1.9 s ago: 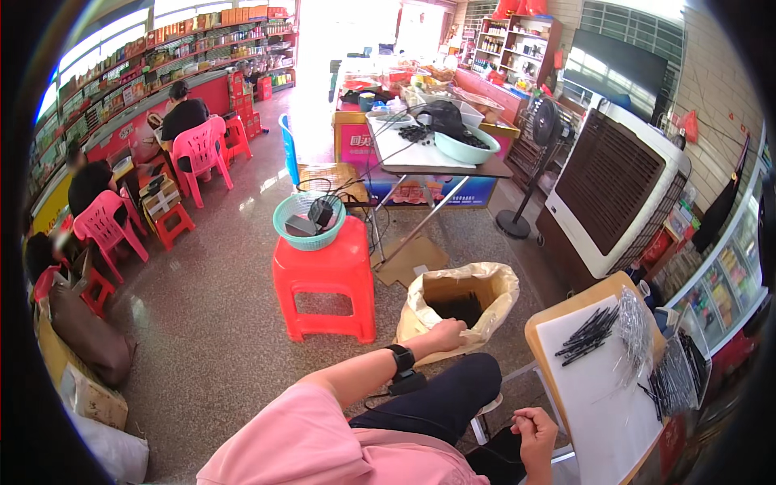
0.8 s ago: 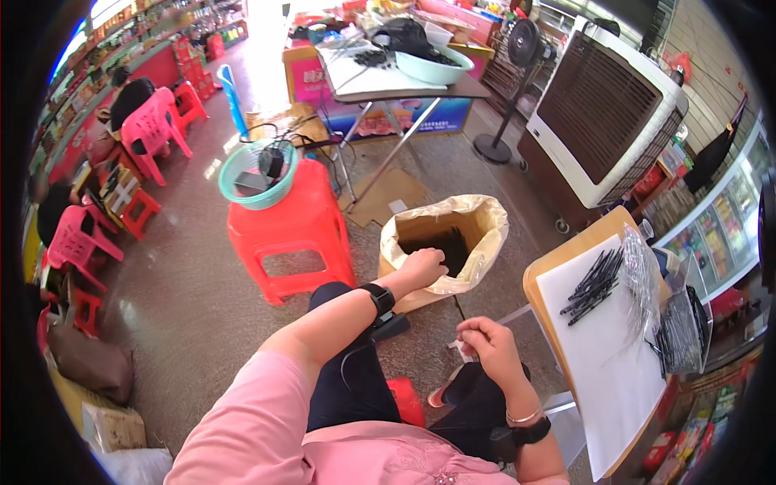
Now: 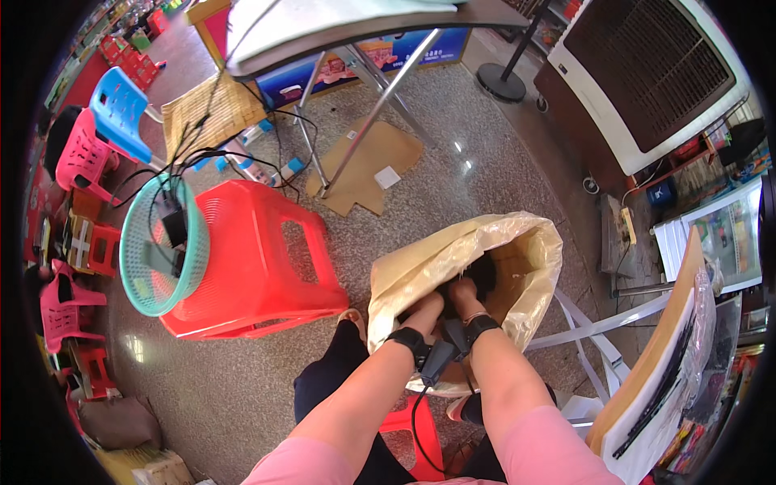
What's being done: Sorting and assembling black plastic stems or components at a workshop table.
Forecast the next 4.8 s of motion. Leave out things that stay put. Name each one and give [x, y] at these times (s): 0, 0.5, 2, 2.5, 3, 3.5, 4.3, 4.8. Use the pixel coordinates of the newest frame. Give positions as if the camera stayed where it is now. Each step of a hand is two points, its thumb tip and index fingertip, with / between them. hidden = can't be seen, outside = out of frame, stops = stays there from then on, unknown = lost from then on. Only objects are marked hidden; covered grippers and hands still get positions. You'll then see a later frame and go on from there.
large bundle of black plastic stems: hidden hidden hidden hidden [462, 302] [468, 339] hidden [671, 424]
left hand: [438, 298]/[433, 294] [422, 305]/[418, 297] [416, 298]/[417, 293] [417, 289]/[420, 285] [444, 272]/[450, 267] [471, 351]/[475, 351] unknown
right hand: [440, 284]/[444, 284] [433, 340]/[430, 326] [451, 296]/[449, 282] [457, 286]/[452, 273] [471, 268]/[463, 274] [486, 339]/[473, 337] unknown

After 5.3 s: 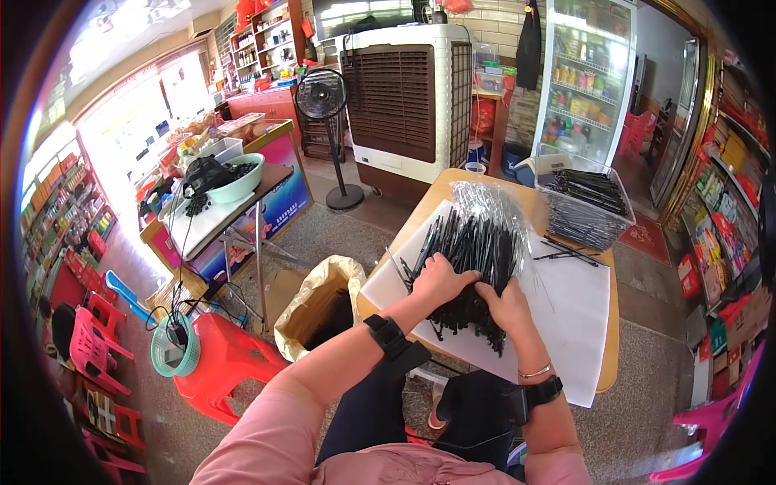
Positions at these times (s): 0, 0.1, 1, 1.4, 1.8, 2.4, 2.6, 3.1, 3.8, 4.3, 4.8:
large bundle of black plastic stems: [468, 269] [468, 270] [478, 273] [482, 268] [475, 272] [473, 279] [465, 280] [467, 282] [472, 284] [481, 278] [474, 276]
left hand: [478, 274]/[438, 263] [477, 277]/[437, 261] [450, 262]/[416, 253] [471, 254]/[448, 243] [445, 257]/[424, 253] [400, 259]/[394, 256] [394, 263]/[385, 261] [392, 272]/[381, 271] [423, 262]/[413, 252] [450, 271]/[431, 249] [392, 275]/[385, 272]
right hand: [480, 285]/[510, 282] [482, 290]/[521, 278] [503, 290]/[526, 275] [513, 278]/[521, 264] [506, 280]/[511, 263] [512, 281]/[532, 268] [506, 280]/[526, 268] [514, 281]/[530, 269] [510, 343]/[536, 317] [512, 323]/[535, 295] [426, 330]/[413, 309]

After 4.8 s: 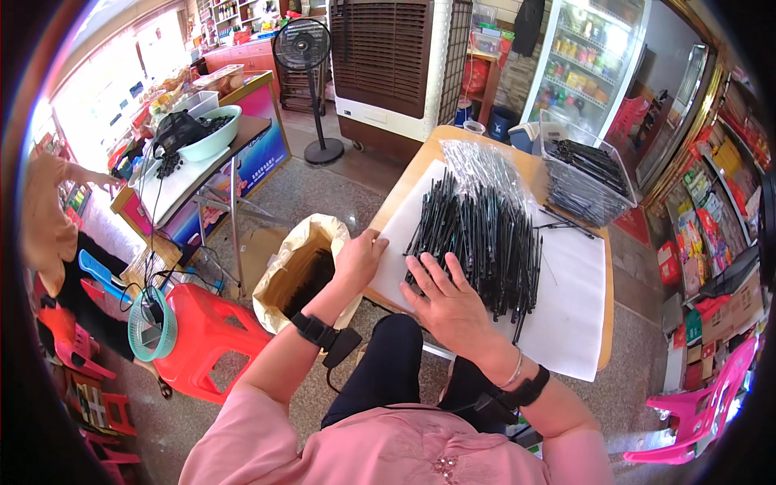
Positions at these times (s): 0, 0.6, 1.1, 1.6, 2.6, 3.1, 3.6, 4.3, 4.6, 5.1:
white sheet: [512, 273] [495, 266] [490, 272] [492, 271] [518, 278] [500, 275] stops
small wooden folding table: [491, 247] [491, 247] [491, 247] [491, 247] [507, 252] [492, 251] [492, 248] [492, 247] [494, 246] [499, 252]
left hand: [383, 240]/[374, 236] [395, 236]/[405, 236] [413, 257]/[416, 240] [412, 251]/[416, 247] [376, 258]/[379, 257] [389, 205]/[379, 209] [376, 199]/[367, 203] [377, 195]/[368, 199] [378, 196]/[369, 201] [384, 205]/[377, 207]
right hand: [426, 305]/[413, 282] [404, 277]/[411, 239] [438, 252]/[436, 229] [440, 251]/[439, 228] [402, 293]/[403, 273] [592, 307]/[598, 309] [585, 292]/[593, 293] [584, 290]/[592, 289] [586, 289]/[594, 290] [590, 295]/[598, 297]

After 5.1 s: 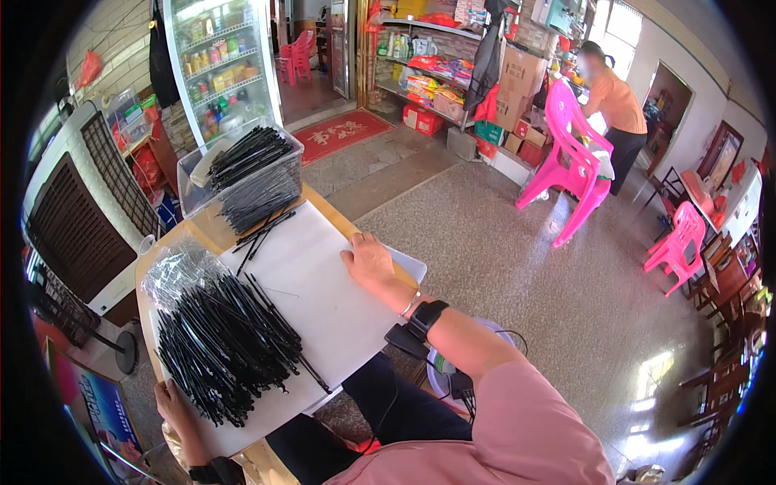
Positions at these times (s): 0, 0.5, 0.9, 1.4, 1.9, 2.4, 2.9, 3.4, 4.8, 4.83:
small wooden folding table: [267, 296] [267, 296] [252, 302] [257, 298] [254, 303] [259, 303] [263, 302] [254, 305] [247, 307] [247, 307]
single black plastic stem: [310, 370] [310, 370] [310, 370] [310, 370] [310, 370] [310, 370] [290, 346] hidden hidden hidden
left hand: [166, 381]/[167, 384] [166, 379]/[168, 383] [161, 382]/[164, 388] [168, 374]/[166, 379] [169, 376]/[168, 383] [170, 378]/[169, 383] [173, 376]/[172, 382] [177, 380]/[176, 382] [226, 374]/[207, 352] [234, 373]/[217, 351]
right hand: [346, 254]/[356, 244] [347, 253]/[356, 244] [336, 253]/[346, 243] [345, 247]/[354, 238] [345, 252]/[355, 243] [340, 345]/[337, 327] [321, 368]/[322, 358] [275, 308]/[286, 294] [268, 282]/[278, 276] [271, 288]/[280, 280]

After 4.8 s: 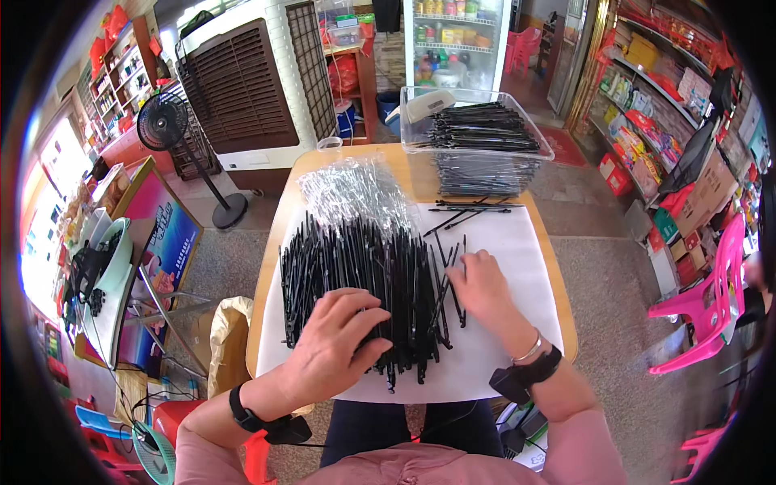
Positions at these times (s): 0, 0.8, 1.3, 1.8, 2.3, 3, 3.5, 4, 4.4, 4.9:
thin clear plastic sleeve: hidden hidden hidden [399, 213] [391, 201] [438, 213] [462, 276] stops
left hand: [381, 340]/[382, 311] [392, 195]/[383, 192] [378, 199]/[373, 200] [393, 235]/[387, 226] [424, 337]/[421, 295] [421, 331]/[419, 294] [414, 345]/[414, 309] [401, 387]/[401, 368] [410, 386]/[403, 366] [389, 389]/[387, 376]
right hand: [453, 268]/[464, 264] [420, 225]/[423, 219] [403, 217]/[407, 204] [392, 220]/[403, 220] [403, 207]/[410, 212] [468, 224]/[470, 227] [472, 257]/[477, 257] [467, 305]/[477, 300] [465, 343]/[475, 334] [471, 353]/[473, 348]

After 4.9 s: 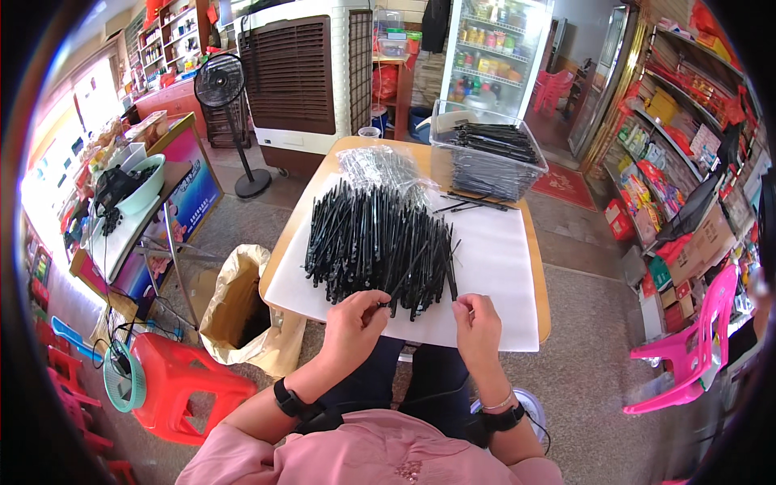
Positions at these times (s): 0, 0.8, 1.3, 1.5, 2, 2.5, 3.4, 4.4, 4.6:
small bunch of black plastic stems: [406, 276] [429, 294] [426, 245] [397, 237] [394, 234] [398, 239] [397, 246] stops
left hand: [385, 314]/[386, 303] [389, 349]/[390, 334] [419, 279]/[428, 274] [396, 270]/[406, 265] [387, 274]/[397, 268] [391, 279]/[399, 274] [386, 283]/[395, 277] [380, 288]/[388, 285] [378, 291]/[388, 284]
right hand: [456, 305]/[459, 303] [422, 308]/[412, 305] [463, 222]/[463, 226] [454, 199]/[459, 198] [465, 212]/[469, 217] [470, 240]/[474, 244] [456, 202]/[460, 208] [433, 200]/[435, 203] [429, 198]/[431, 203]

